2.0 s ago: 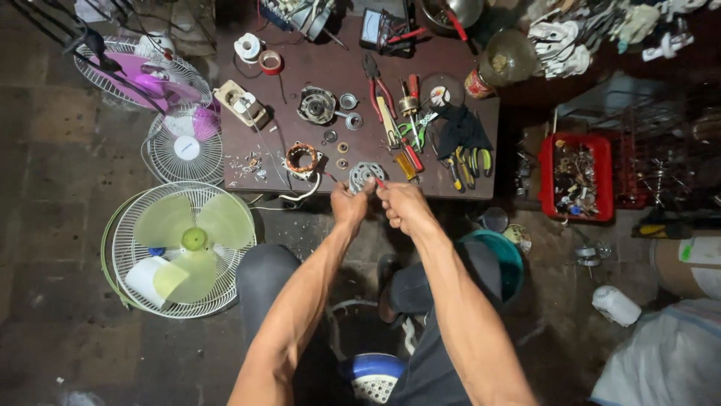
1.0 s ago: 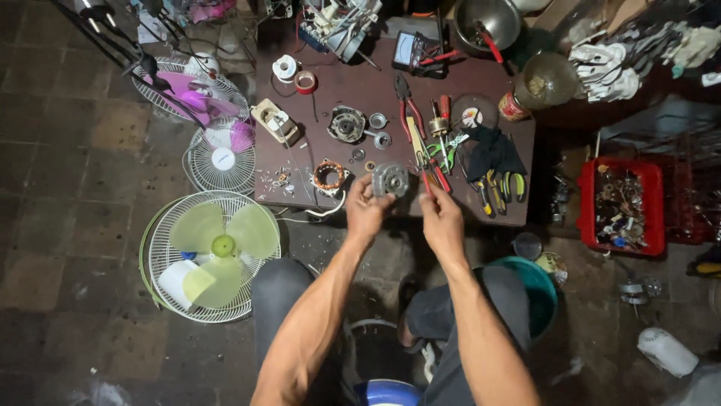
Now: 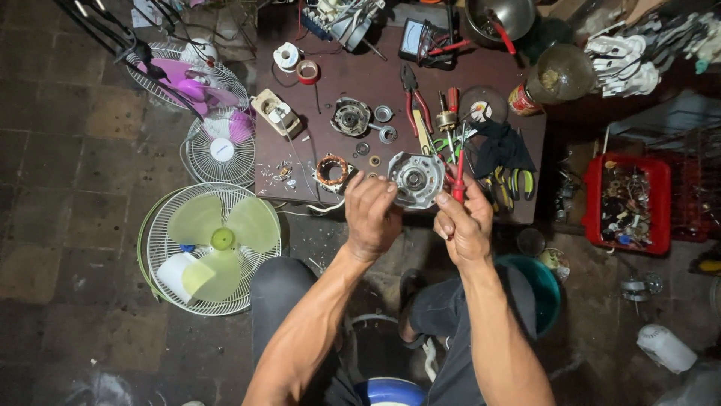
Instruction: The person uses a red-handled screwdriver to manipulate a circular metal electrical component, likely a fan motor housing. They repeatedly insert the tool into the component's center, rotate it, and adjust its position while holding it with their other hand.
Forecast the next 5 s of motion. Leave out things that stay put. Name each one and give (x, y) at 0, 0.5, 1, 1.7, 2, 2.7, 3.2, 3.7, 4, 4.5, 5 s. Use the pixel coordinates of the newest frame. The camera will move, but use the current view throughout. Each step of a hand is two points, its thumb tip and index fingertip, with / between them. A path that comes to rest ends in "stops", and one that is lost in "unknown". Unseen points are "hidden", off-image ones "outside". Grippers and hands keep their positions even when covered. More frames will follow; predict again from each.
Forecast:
round silver vented motor end housing: (416, 180) (415, 181) (415, 180) (415, 182) (415, 182) (416, 178) (396, 161) (394, 162) (392, 161) (397, 166) (417, 188)
red-handled screwdriver with red shaft: (458, 184) (458, 185) (459, 185) (460, 188) (461, 188) (464, 183) (415, 190) (403, 197) (399, 194) (434, 192) (446, 183)
left hand: (399, 196)/(394, 187) (393, 196)/(397, 188) (395, 195)/(394, 186) (393, 195)/(396, 190) (393, 196)/(395, 189) (420, 208)/(394, 155) (399, 175)/(389, 156) (391, 178)/(379, 158) (389, 180)/(378, 162) (390, 177)/(380, 160) (423, 210)/(413, 181)
right hand: (440, 195)/(449, 166) (438, 196)/(450, 164) (440, 194)/(451, 163) (438, 202)/(452, 166) (439, 201)/(452, 166) (440, 191)/(455, 163) (417, 205)/(414, 182) (405, 211)/(399, 190) (400, 209)/(396, 187) (424, 194)/(431, 176) (430, 183)/(446, 172)

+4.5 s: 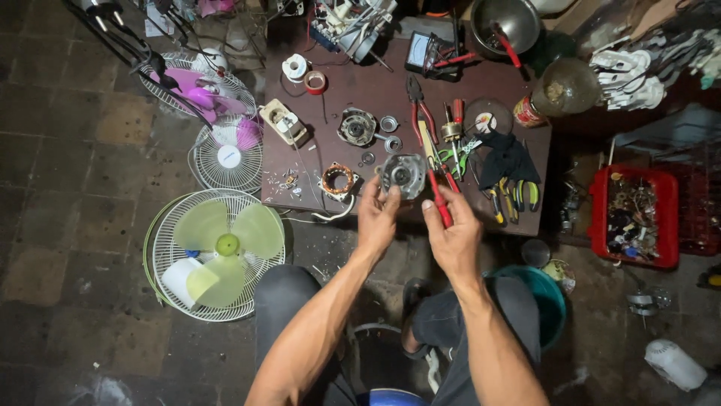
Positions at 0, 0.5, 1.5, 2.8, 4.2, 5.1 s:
round silver vented motor end housing: (402, 176) (422, 198) (401, 179) (354, 165) (373, 163) (398, 178)
red-handled screwdriver with red shaft: (439, 203) (452, 194) (456, 195) (425, 198) (408, 168) (408, 168)
motor rotor with steel shaft: (451, 131) (451, 131) (451, 131) (451, 131) (399, 197) (408, 194)
left hand: (395, 187)/(386, 170) (427, 220)/(418, 191) (390, 187)/(391, 176) (355, 173)/(347, 169) (368, 175)/(361, 163) (386, 189)/(387, 171)
right hand: (429, 205)/(436, 187) (436, 194)/(451, 183) (436, 202)/(449, 188) (425, 208)/(428, 196) (392, 212)/(407, 185) (400, 203)/(412, 183)

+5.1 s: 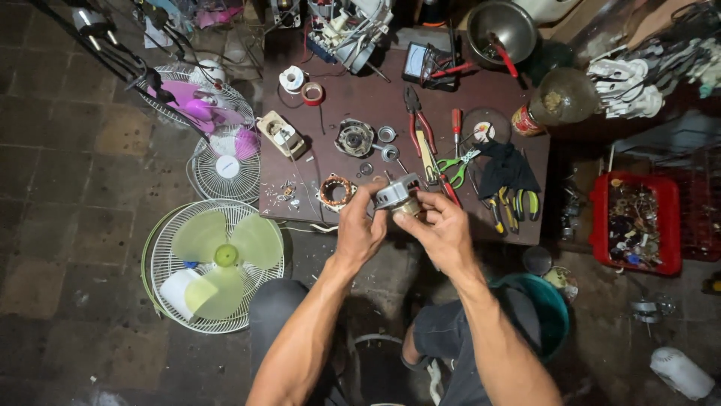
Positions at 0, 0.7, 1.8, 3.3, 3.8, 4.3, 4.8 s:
round silver vented motor end housing: (397, 192) (386, 200) (375, 201) (391, 207) (404, 199) (402, 200) (327, 166)
motor rotor with steel shaft: (407, 208) (403, 211) (397, 219) (457, 187) (459, 187) (465, 177) (473, 168)
left hand: (384, 202)/(385, 185) (393, 206)/(379, 165) (398, 219)/(357, 167) (389, 193)/(379, 193) (402, 204)/(389, 190) (399, 208)/(389, 191) (325, 182)/(309, 168)
right hand: (398, 217)/(411, 196) (394, 228)/(408, 202) (388, 223)/(412, 206) (451, 186)/(464, 182) (451, 186)/(465, 182) (449, 181)/(472, 173) (463, 172)/(478, 161)

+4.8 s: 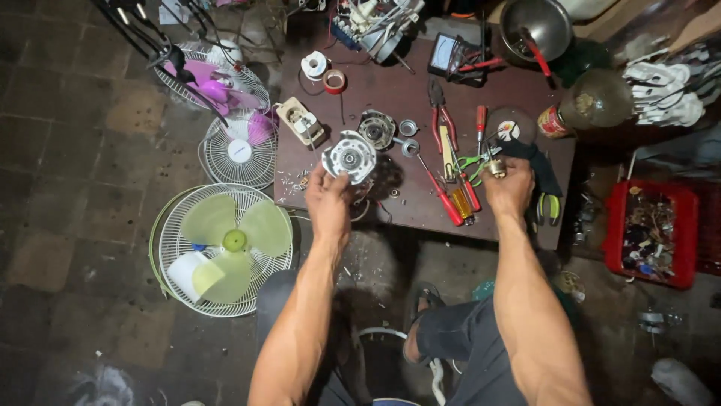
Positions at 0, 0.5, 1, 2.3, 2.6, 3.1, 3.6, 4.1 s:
round silver vented motor end housing: (349, 158) (377, 164) (403, 196) (421, 206) (421, 207) (427, 209) (425, 213) (422, 214)
red-handled screwdriver with red shaft: (445, 201) (445, 201) hidden (451, 233) (451, 237) (454, 232) (459, 237) (451, 238)
left hand: (347, 174)/(330, 159) (372, 182)/(351, 158) (399, 198)/(411, 204) (424, 212)/(414, 196) (427, 213)/(412, 199) (435, 216)/(417, 203) (430, 212)/(418, 211) (433, 214)/(417, 212)
right hand: (484, 171)/(500, 161) (479, 181)/(500, 162) (421, 196)/(416, 168) (455, 245)/(452, 231) (446, 241)/(444, 227) (455, 243)/(452, 227) (458, 246)/(454, 230) (449, 245)/(446, 230)

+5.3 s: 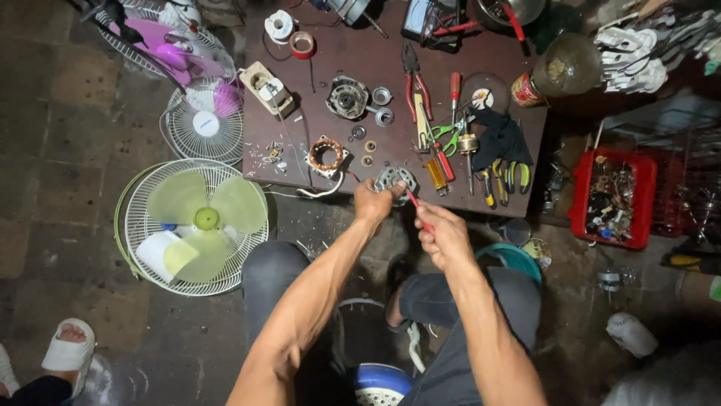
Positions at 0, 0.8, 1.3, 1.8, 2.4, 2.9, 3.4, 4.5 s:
round silver vented motor end housing: (394, 184) (395, 185) (397, 185) (410, 176) (406, 172) (395, 182) stops
red-handled screwdriver with red shaft: (418, 209) (417, 207) (417, 201) (441, 178) (445, 176) (425, 182) (416, 198) (410, 202)
left hand: (406, 185)/(390, 186) (404, 184)/(388, 183) (402, 184)/(389, 181) (409, 174)/(402, 165) (400, 167)/(397, 154) (399, 177)/(386, 171) (400, 185)/(378, 171) (398, 183)/(377, 171)
right hand: (420, 208)/(418, 201) (421, 203)/(415, 203) (419, 205)/(419, 200) (421, 182)/(434, 175) (425, 174)/(436, 170) (426, 189)/(426, 177) (418, 204)/(416, 194) (412, 218)/(411, 201)

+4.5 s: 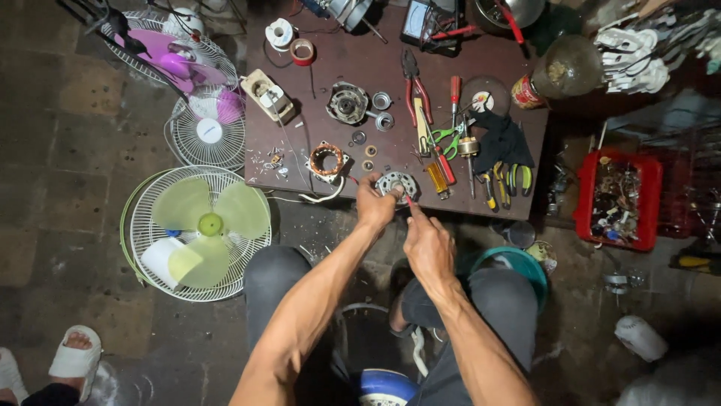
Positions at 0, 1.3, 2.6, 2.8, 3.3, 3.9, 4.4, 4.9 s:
round silver vented motor end housing: (395, 188) (395, 189) (395, 177) (392, 171) (380, 164) (381, 165) (374, 166) (368, 162)
red-handled screwdriver with red shaft: (411, 206) (423, 182) (418, 159) (429, 156) (455, 158) (460, 144) (422, 152) (409, 181)
small metal bearing retainer ring: hidden hidden hidden hidden (433, 145) (442, 156) (426, 159) (407, 162)
left hand: (399, 187)/(378, 176) (403, 192)/(383, 177) (382, 150)/(413, 162) (373, 150)/(405, 160) (359, 150)/(391, 148) (358, 149)/(393, 143) (346, 147)/(390, 141) (343, 145)/(369, 137)
right hand: (412, 222)/(412, 205) (429, 185)/(426, 183) (396, 183)/(418, 145) (409, 174)/(427, 142) (444, 148)/(440, 133) (447, 159)/(454, 137) (418, 166)/(419, 145) (408, 186)/(399, 176)

